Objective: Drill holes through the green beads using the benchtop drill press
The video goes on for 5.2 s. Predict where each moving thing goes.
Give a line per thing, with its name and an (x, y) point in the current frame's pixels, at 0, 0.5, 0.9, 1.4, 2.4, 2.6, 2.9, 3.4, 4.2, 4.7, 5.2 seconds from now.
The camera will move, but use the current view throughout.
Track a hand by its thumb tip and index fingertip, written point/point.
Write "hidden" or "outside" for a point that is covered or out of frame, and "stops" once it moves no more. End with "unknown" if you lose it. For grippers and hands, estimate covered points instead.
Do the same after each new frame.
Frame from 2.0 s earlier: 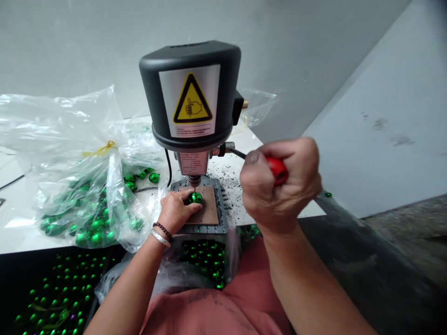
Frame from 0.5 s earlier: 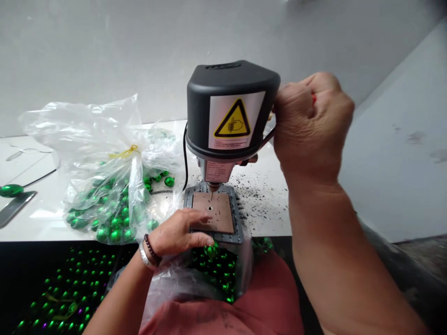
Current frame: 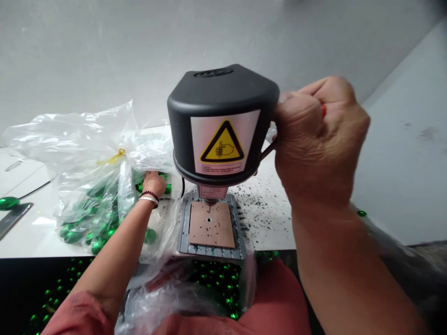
drill press lever with red knob: (318, 112) (319, 114) (317, 113) (323, 119) (332, 126) (332, 126) (332, 126) (327, 195) (297, 238) (333, 170) (334, 167)
shiny green bead: hidden hidden (169, 199) (195, 216) (201, 218) (204, 215) (210, 217) (211, 217) (211, 218) (207, 218) hidden
shiny green bead: hidden hidden (168, 216) (188, 235) hidden hidden hidden hidden hidden hidden (184, 230)
left hand: (168, 177)/(165, 174) (175, 192)/(169, 188) (166, 187)/(174, 188) (201, 220)/(199, 213) (202, 222)/(201, 211) (205, 220)/(204, 210) (210, 223)/(209, 208) (213, 224)/(213, 213) (213, 225)/(213, 217) (211, 226)/(209, 222) (178, 206)/(193, 216)
right hand: (289, 92)/(283, 122) (292, 90)/(287, 116) (286, 95)/(289, 119) (292, 96)/(296, 120) (299, 106)/(305, 127) (305, 105)/(307, 127) (304, 106)/(306, 127) (296, 178)/(305, 191) (272, 221)/(274, 223) (299, 164)/(293, 174) (304, 148)/(296, 160)

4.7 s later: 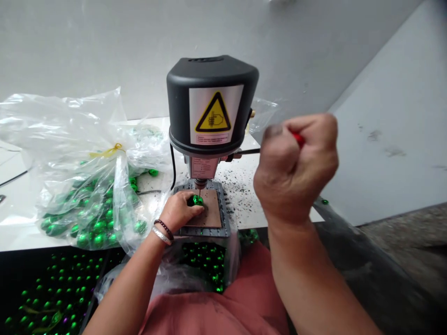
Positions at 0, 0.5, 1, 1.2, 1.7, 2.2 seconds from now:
drill press lever with red knob: (295, 140) (296, 138) (293, 148) (294, 148) (294, 153) (294, 158)
shiny green bead: hidden (176, 212) (184, 207) (189, 207) (194, 200) (199, 201)
left hand: (201, 209)/(199, 206) (171, 190)/(184, 200) (179, 198)/(189, 204) (184, 198)/(192, 199) (197, 202)/(195, 195) (201, 205)/(199, 194)
right hand: (272, 137)/(268, 148) (276, 123)/(271, 136) (271, 133)/(271, 143) (272, 134)/(272, 144) (275, 139)/(272, 147) (274, 147)/(270, 150)

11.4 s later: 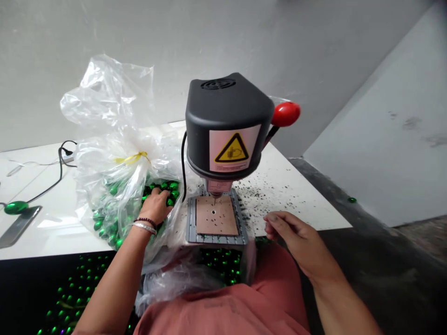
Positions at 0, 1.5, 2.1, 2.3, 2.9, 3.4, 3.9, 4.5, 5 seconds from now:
shiny green bead: hidden (221, 239) (203, 209) (209, 207) (210, 208) (212, 209) stops
left hand: (171, 205)/(170, 195) (219, 248)/(215, 227) (208, 214)/(206, 208) (213, 213)/(212, 204) (214, 213)/(210, 206) (214, 214)/(211, 204) (218, 215)/(213, 203) (217, 216)/(214, 204) (217, 217)/(214, 207)
right hand: (269, 218)/(266, 222) (221, 246)/(214, 232) (241, 225)/(231, 226) (247, 227)/(238, 229) (251, 228)/(242, 230) (256, 230)/(246, 233) (256, 230)/(246, 232) (395, 36)/(308, 88) (281, 87)/(282, 115)

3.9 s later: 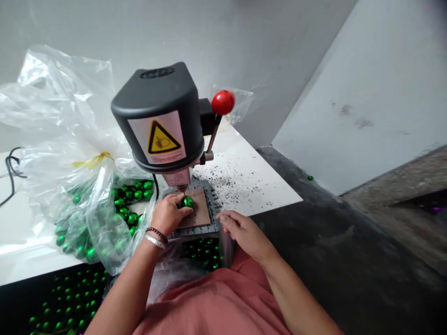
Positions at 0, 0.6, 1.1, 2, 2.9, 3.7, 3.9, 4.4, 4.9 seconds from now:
drill press lever with red knob: (223, 102) (223, 102) (229, 105) (235, 200) (243, 147) (245, 150) (245, 147) (245, 148) (239, 190)
shiny green bead: hidden hidden hidden hidden hidden (175, 209) (180, 205) (188, 203) (188, 203)
right hand: (222, 216)/(216, 220) (266, 34)/(234, 81) (211, 80)/(220, 108) (224, 192)/(223, 190) (228, 131)/(225, 145) (231, 137)/(224, 147) (233, 135)/(224, 146) (232, 134)/(224, 145) (221, 183)/(224, 186)

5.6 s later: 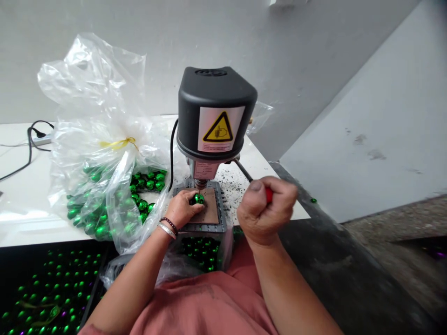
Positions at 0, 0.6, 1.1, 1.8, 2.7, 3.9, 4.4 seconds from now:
drill press lever with red knob: (266, 195) (284, 142) (284, 149) (282, 156) (282, 163) (267, 192) (262, 198)
shiny green bead: (198, 200) (186, 282) hidden hidden hidden hidden hidden
shiny green bead: hidden hidden (155, 199) (181, 198) (191, 199) (199, 198) (199, 198)
left hand: (202, 204)/(199, 193) (161, 199)/(164, 193) (157, 205)/(159, 192) (185, 198)/(181, 198) (195, 202)/(193, 197) (202, 204)/(200, 199) (202, 204)/(199, 200)
right hand: (251, 181)/(254, 181) (273, 127)/(265, 139) (270, 137)/(264, 144) (268, 144)/(264, 150) (269, 151)/(264, 153) (250, 182)/(256, 182) (246, 189)/(253, 187)

